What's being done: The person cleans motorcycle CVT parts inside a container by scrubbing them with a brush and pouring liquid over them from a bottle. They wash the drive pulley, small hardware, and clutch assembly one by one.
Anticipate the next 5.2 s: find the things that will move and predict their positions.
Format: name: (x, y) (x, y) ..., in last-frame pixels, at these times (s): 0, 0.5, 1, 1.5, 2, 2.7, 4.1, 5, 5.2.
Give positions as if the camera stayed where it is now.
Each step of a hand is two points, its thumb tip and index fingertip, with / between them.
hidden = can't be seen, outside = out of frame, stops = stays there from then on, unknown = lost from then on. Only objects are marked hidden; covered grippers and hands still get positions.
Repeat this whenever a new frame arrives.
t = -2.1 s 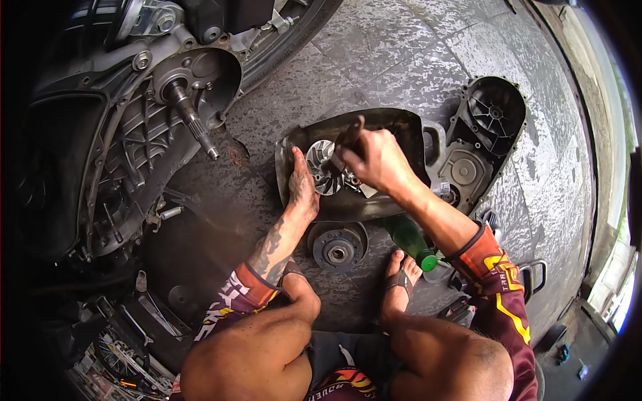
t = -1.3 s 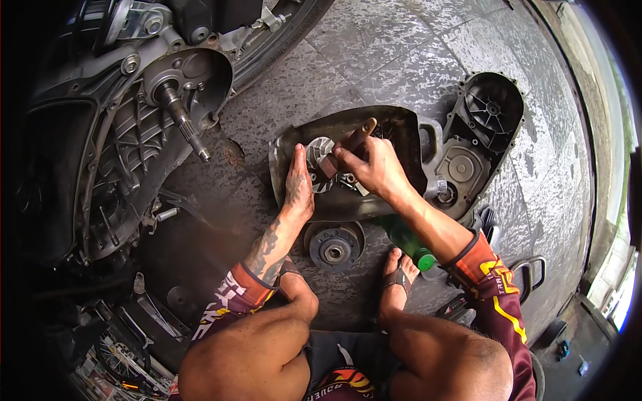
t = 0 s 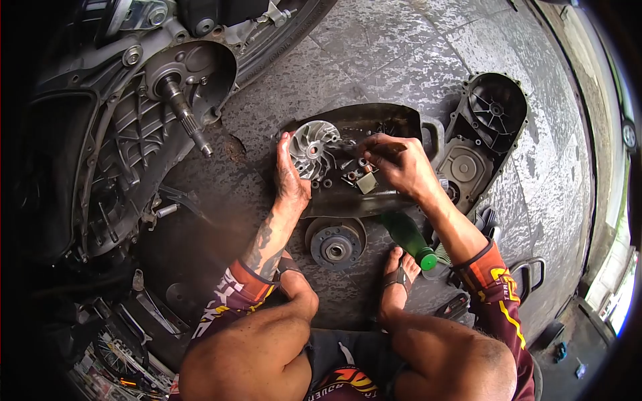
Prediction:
silver finned drive pulley: (314, 150) (307, 139) (315, 143) (316, 149) stops
wooden-handled paintbrush: (373, 149) (363, 165) (360, 156) (372, 144) (365, 146) (366, 136) (346, 151) (372, 137) (387, 129)
left hand: (281, 134)/(304, 127) (269, 128)/(298, 115) (288, 135)/(299, 130) (290, 135)/(300, 130) (298, 135)/(304, 133) (288, 136)/(308, 130) (285, 139)/(304, 132) (291, 135)/(308, 133) (287, 135)/(304, 129)
right hand: (369, 156)/(363, 148) (360, 173)/(358, 163) (355, 157)/(351, 150) (362, 149)/(360, 144) (357, 151)/(354, 147) (366, 140)/(369, 135) (341, 153)/(338, 146) (366, 143)/(366, 135) (374, 126)/(371, 121)

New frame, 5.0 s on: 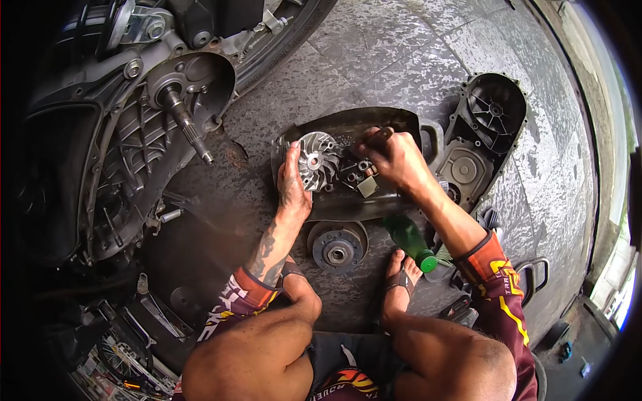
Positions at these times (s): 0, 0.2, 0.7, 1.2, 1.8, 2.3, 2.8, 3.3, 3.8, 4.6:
silver finned drive pulley: (315, 160) (315, 159) (308, 150) (309, 155) (310, 147) (314, 150) (317, 153) (316, 157) (319, 167) (320, 162)
wooden-handled paintbrush: (371, 141) (385, 133) (375, 154) (368, 151) (374, 148) (343, 166) (342, 164) (348, 163) (346, 166) (335, 184)
left hand: (291, 141)/(308, 138) (288, 141)/(304, 134) (274, 138)/(298, 126) (279, 141)/(305, 131) (275, 145)/(297, 128) (275, 137)/(302, 128) (284, 136)/(310, 132) (294, 139)/(313, 135) (280, 146)/(315, 143) (283, 141)/(321, 141)
right hand: (366, 147)/(366, 140) (373, 131)/(369, 126) (368, 158)/(367, 153) (359, 156)/(357, 154) (368, 155)/(368, 152) (341, 174)/(332, 164) (341, 174)/(335, 163) (341, 170)/(329, 158) (341, 172)/(335, 165) (344, 196)/(334, 186)

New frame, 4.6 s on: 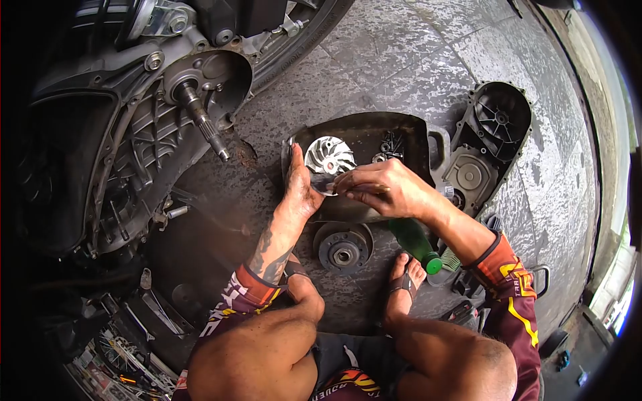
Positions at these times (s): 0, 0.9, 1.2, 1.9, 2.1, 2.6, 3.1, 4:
silver finned drive pulley: (329, 164) (330, 167) (328, 166) (322, 167) (321, 167) (323, 164) (317, 158) (323, 155)
wooden-handled paintbrush: (345, 185) (366, 182) (369, 185) (371, 155) (378, 153) (393, 142) (373, 163) (379, 159)
left hand: (293, 142)/(331, 144) (301, 134)/(336, 141) (294, 130)/(321, 136) (298, 133)/(320, 141) (302, 139)/(313, 140) (299, 143)/(314, 139) (284, 141)/(311, 132) (284, 145)/(310, 131)
right hand: (354, 197)/(345, 188) (372, 188)/(358, 180) (374, 189)/(360, 182) (372, 156)/(371, 146) (370, 157)/(367, 148) (386, 143)/(384, 136) (376, 169)/(373, 160) (380, 163)/(380, 151)

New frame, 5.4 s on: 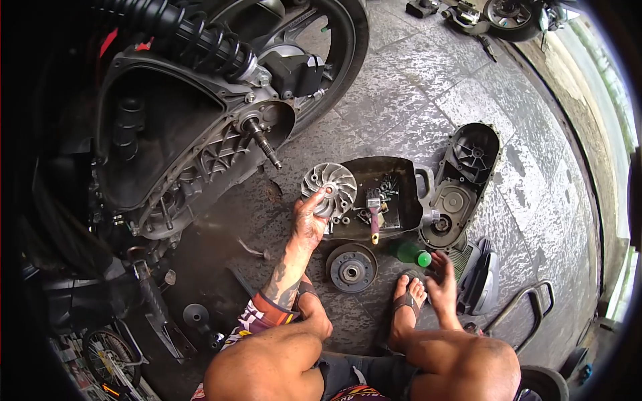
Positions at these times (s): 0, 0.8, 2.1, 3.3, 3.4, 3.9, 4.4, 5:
silver finned drive pulley: (329, 189) (337, 202) (342, 207) (350, 186) (352, 187) (353, 191) (349, 184) (344, 184)
green plastic bottle: (413, 255) (407, 236) (433, 220) (423, 211) (417, 209) (416, 201) (420, 210) (428, 206)
left hand: (322, 191)/(323, 180) (320, 183)/(339, 182) (335, 187)/(352, 187) (329, 176)/(344, 169) (333, 178)/(347, 168) (341, 186)/(345, 174) (335, 179)/(339, 170) (334, 177)/(335, 171)
right hand: (427, 278)/(437, 253) (424, 264)/(440, 243) (470, 229)/(471, 222) (457, 217)/(458, 210) (454, 215)/(454, 208) (456, 208)/(457, 199) (456, 213)/(455, 206) (459, 208)/(460, 204)

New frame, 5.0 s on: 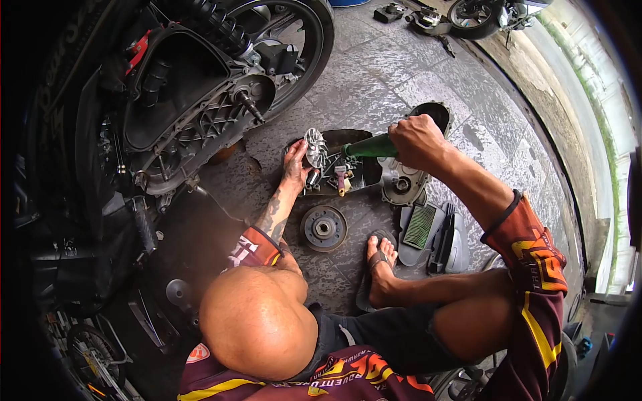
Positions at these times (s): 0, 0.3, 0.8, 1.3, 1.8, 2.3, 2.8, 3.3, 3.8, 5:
silver finned drive pulley: (314, 148) (315, 148) (317, 161) (320, 162) (320, 163) (322, 153) (328, 154) (332, 155) (331, 155) (322, 150)
left hand: (306, 142)/(307, 139) (305, 142)/(306, 140) (306, 142)/(314, 146) (308, 143)/(318, 147) (312, 144)/(320, 147) (328, 166)/(317, 141) (331, 173)/(328, 140) (334, 176)/(333, 143) (333, 176)/(333, 143) (299, 143)/(313, 139)

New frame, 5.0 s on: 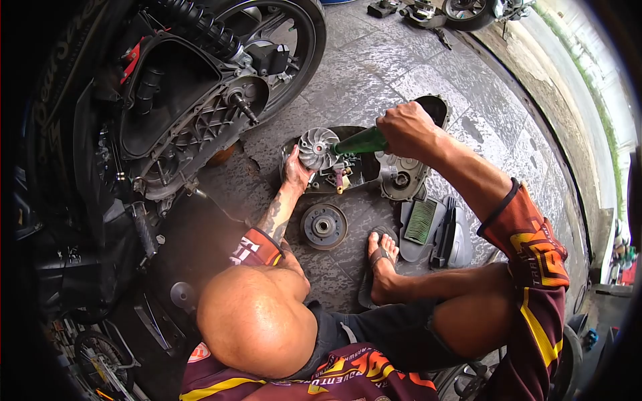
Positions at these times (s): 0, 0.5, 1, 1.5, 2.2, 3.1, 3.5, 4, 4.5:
silver finned drive pulley: (319, 148) (318, 154) (319, 154) (317, 152) (319, 152) (319, 156) (322, 150) (332, 152) (332, 153)
green plastic bottle: (367, 141) (366, 132) (375, 133) (372, 143) (361, 137) (365, 141) (371, 145) (377, 127) (372, 133)
left hand: (295, 142)/(310, 137) (297, 141)/(314, 139) (296, 142)/(314, 140) (295, 143)/(312, 139) (305, 142)/(316, 141) (322, 153)/(313, 143) (331, 169)/(326, 140) (333, 176)/(341, 150) (333, 178)/(340, 151)
right hand: (395, 140)/(395, 135) (392, 134)/(394, 126) (402, 131)/(401, 129) (400, 144)/(399, 137) (389, 146)/(389, 129) (391, 142)/(393, 133) (398, 142)/(398, 139) (403, 126)/(404, 125) (400, 131)/(399, 127)

